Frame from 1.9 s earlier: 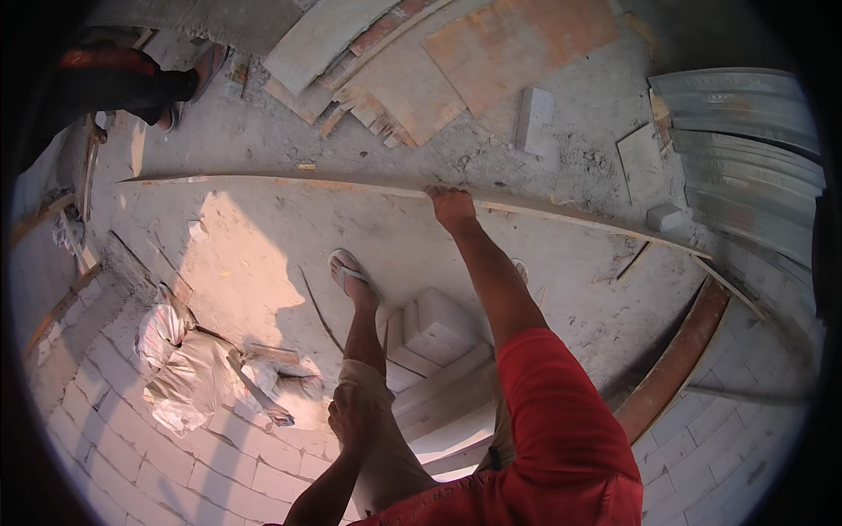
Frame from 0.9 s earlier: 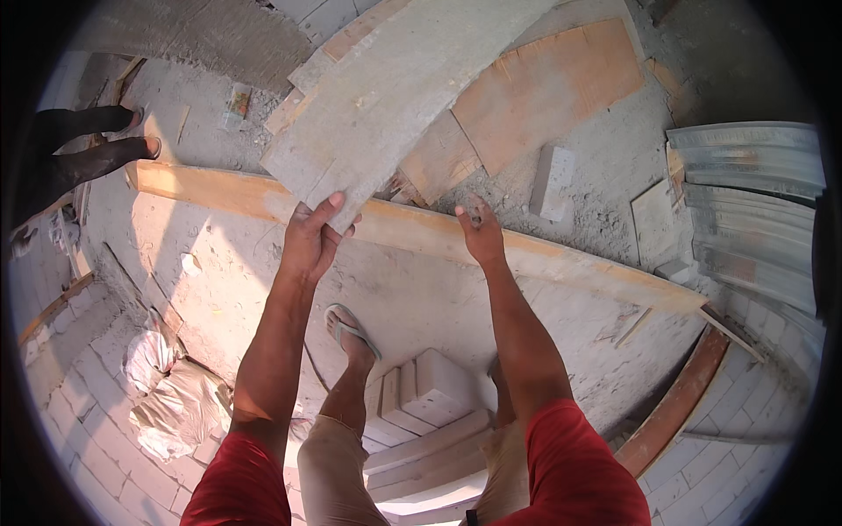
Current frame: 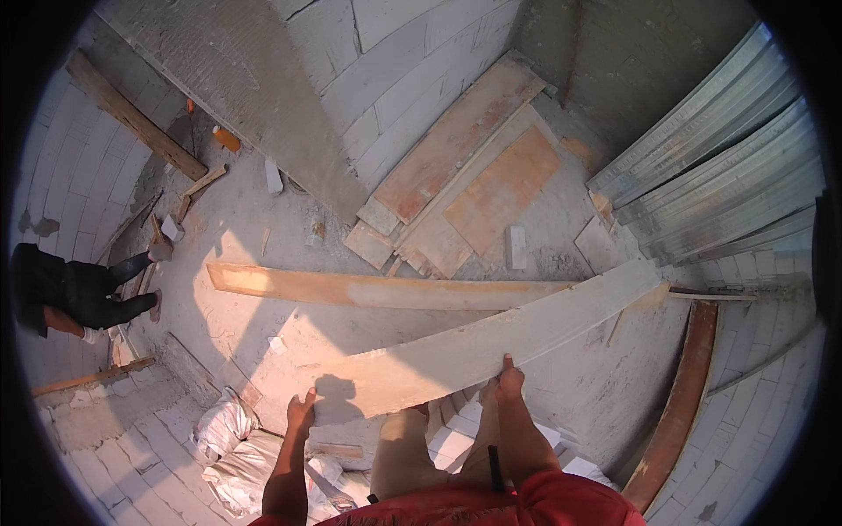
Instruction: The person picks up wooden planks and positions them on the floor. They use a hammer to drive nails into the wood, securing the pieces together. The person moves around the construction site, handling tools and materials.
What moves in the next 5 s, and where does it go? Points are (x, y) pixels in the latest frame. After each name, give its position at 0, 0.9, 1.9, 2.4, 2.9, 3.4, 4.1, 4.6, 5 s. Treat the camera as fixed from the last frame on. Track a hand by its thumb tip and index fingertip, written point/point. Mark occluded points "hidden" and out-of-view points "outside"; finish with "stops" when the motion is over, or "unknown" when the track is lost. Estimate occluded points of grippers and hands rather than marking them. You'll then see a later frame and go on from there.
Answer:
wide pale grey plank: (487, 348) (472, 349) (524, 301) (540, 298) stops
black-stained, cement-crusted plank: (378, 214) (378, 214) (378, 214) (379, 215) (389, 179) (284, 149) (227, 309) (226, 325) (256, 300)
plank with reddish face and grey back: (454, 138) (454, 138) (454, 138) (454, 138) (470, 158) (471, 153) (458, 193) stops
pinkish-beige plank: hidden hidden hidden hidden (410, 157) (376, 169) (464, 186) stops
left hand: (314, 391)/(297, 398) (341, 349)/(328, 347) (399, 280)/(391, 272) (375, 213)/(371, 218) (385, 183)/(382, 178) (213, 200)/(199, 172) (93, 385)/(102, 382) (109, 320)/(104, 322) (141, 273)/(140, 273)
right hand: (507, 354)/(505, 356) (467, 370)/(452, 376) (512, 309)/(511, 313) (435, 328)/(446, 330) (400, 388)/(409, 388) (396, 313)/(397, 314) (279, 288)/(293, 292) (254, 324)/(272, 333) (272, 306)/(277, 312)

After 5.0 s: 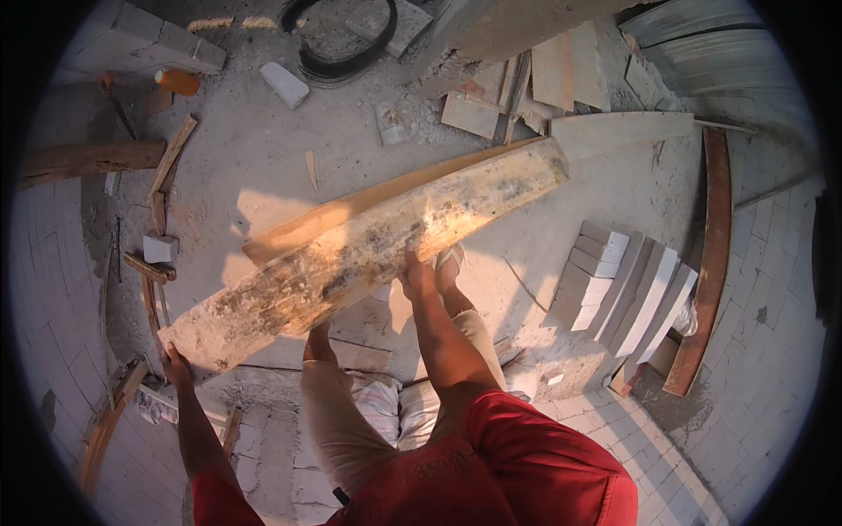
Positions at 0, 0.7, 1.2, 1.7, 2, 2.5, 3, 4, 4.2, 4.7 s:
black-stained, cement-crusted plank: (368, 250) (362, 229) (393, 222) (418, 192) stops
grey plank with rust-red edge: (497, 30) (497, 30) (497, 30) (497, 30) (497, 30) (497, 30) (497, 30) (523, 42) (535, 36) (528, 47)
left hand: (174, 342)/(171, 341) (222, 273)/(226, 279) (195, 300)/(201, 299) (241, 273)/(228, 269) (403, 209)/(388, 189) (491, 251)/(475, 242) (466, 136)/(439, 130) (510, 106)/(497, 99) (530, 106)/(511, 95) (500, 97)/(501, 106)
right hand: (412, 244)/(414, 247) (406, 218)/(405, 223) (397, 234)/(396, 239) (392, 248)/(397, 246) (429, 291)/(431, 286) (527, 340)/(518, 341) (521, 268)/(524, 261) (507, 257)/(500, 262) (505, 255)/(499, 256) (505, 239)/(500, 243)

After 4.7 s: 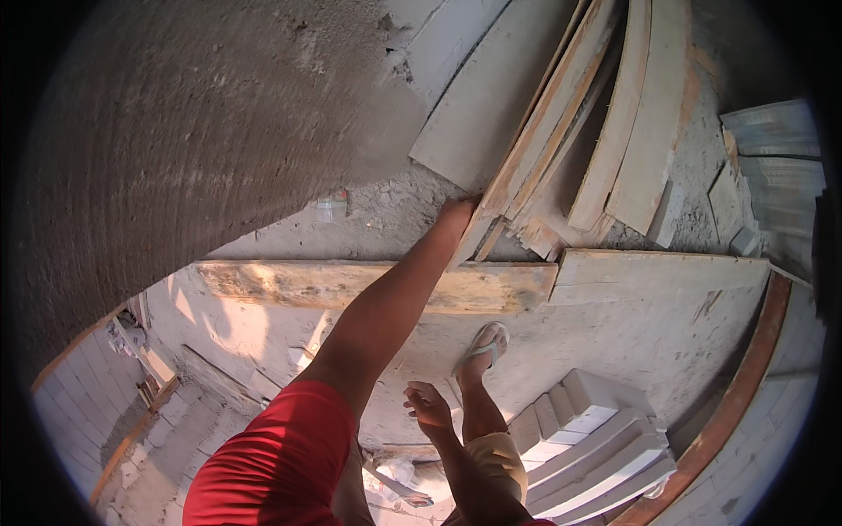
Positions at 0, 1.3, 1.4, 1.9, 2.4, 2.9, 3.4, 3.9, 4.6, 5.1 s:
grey plank with rust-red edge: (553, 118) (559, 63) (559, 63) (559, 63) (559, 63) (559, 63) hidden hidden hidden hidden
left hand: (484, 194)/(488, 205) (296, 442)/(296, 441) (288, 482)/(296, 479) outside/(302, 509) (234, 462)/(231, 449) (242, 482)/(244, 470) (145, 443)/(144, 404) unknown
right hand: (408, 391)/(411, 385) (423, 449)/(433, 437) (437, 482)/(447, 461) (428, 514)/(450, 489) (389, 482)/(402, 464) unknown

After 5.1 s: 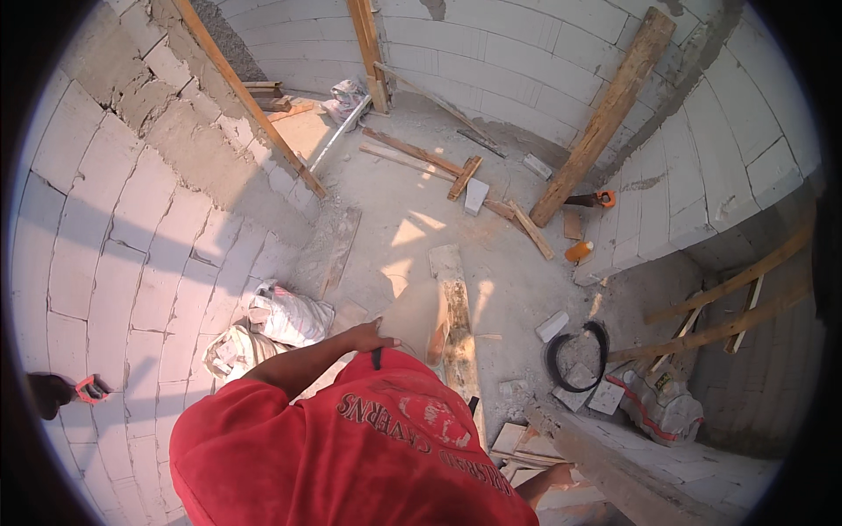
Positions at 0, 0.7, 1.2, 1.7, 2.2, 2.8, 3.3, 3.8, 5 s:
left hand: (401, 344)/(380, 318) (303, 219)/(307, 220) (345, 98)/(349, 103) (287, 82)/(279, 83) (268, 128)/(272, 136) (210, 70)/(211, 75) (198, 136)/(199, 140) (163, 110)/(165, 114) (134, 146)/(136, 151)
right hand: (577, 462)/(575, 479) (459, 247)/(461, 250) (417, 180)/(422, 184) (378, 92)/(379, 95) (315, 82)/(317, 88) (293, 76)/(297, 76) (214, 73)/(216, 74) (202, 76)/(205, 77) (139, 128)/(141, 129)

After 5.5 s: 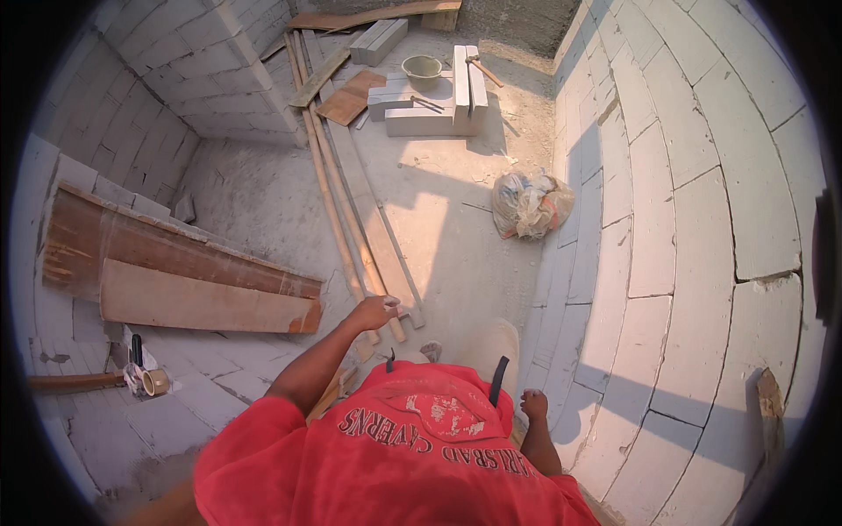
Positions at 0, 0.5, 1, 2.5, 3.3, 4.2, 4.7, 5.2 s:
grey bucket of nails: (421, 71) (421, 71) (421, 71) (421, 80) (432, 124) (448, 390) outside outside
wooden-handled hammer: (484, 70) (484, 70) (484, 70) (446, 78) (433, 95) (403, 364) (378, 494) (340, 469)
blue-handled pincers: (426, 103) (426, 103) (426, 103) (412, 149) (533, 189) (500, 420) outside outside
left hand: (401, 311)/(396, 303) (412, 222)/(406, 227) (388, 205)/(388, 200) (419, 158)/(417, 164) (541, 185)/(545, 189) (482, 412)/(487, 411) outside outside
right hand: (525, 391)/(524, 393) (525, 220)/(529, 226) (500, 111)/(501, 113) (438, 77)/(442, 80) (433, 100)/(431, 101) (414, 365)/(405, 361) (392, 494)/(385, 484) (350, 470)/(349, 461)

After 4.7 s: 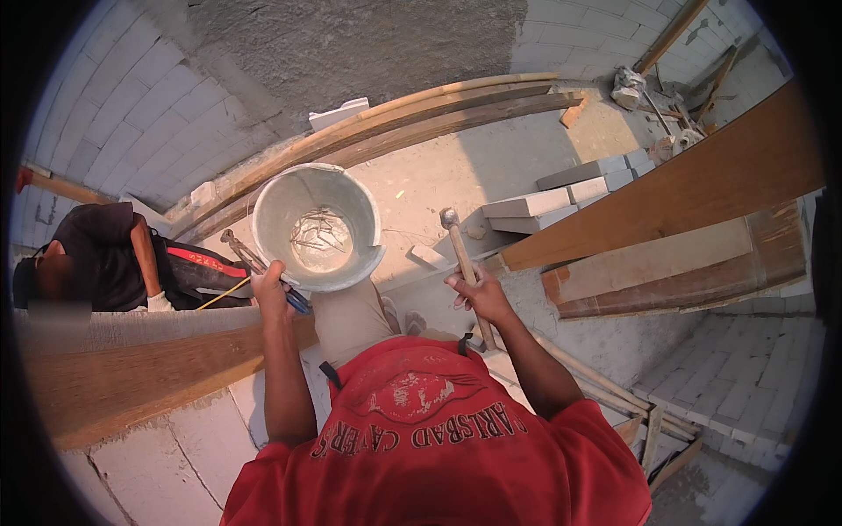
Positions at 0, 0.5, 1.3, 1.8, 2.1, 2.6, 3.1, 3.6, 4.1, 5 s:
grey bucket of nails: (317, 227) (356, 140) (510, 44) (578, 36) (620, 46) (674, 60) (682, 69) (702, 99) (722, 136) (761, 209)
wooden-handled hammer: (467, 274) (482, 196) (613, 126) (648, 108) (650, 126) (697, 107) (725, 97) (717, 137) (729, 161) (771, 231)
blue-handled pincers: (266, 272) (322, 137) (505, 5) (587, 7) (629, 22) (683, 42) (695, 62) (715, 89) (732, 126) (770, 198)
left hand: (282, 262)/(278, 255) (328, 158)/(327, 160) (489, 38)/(488, 40) (561, 25)/(561, 26) (606, 35)/(605, 34) (668, 50)/(668, 49) (679, 62)/(678, 61) (701, 90)/(699, 90) (722, 128)/(720, 129) (761, 199)/(760, 198)
right hand: (452, 281)/(457, 277) (470, 228)/(477, 238) (502, 191)/(501, 203) (630, 126)/(628, 134) (629, 144)/(629, 154) (656, 141)/(656, 149) (711, 104)/(711, 108) (704, 139)/(701, 141) (718, 157)/(716, 160) (761, 233)/(760, 232)

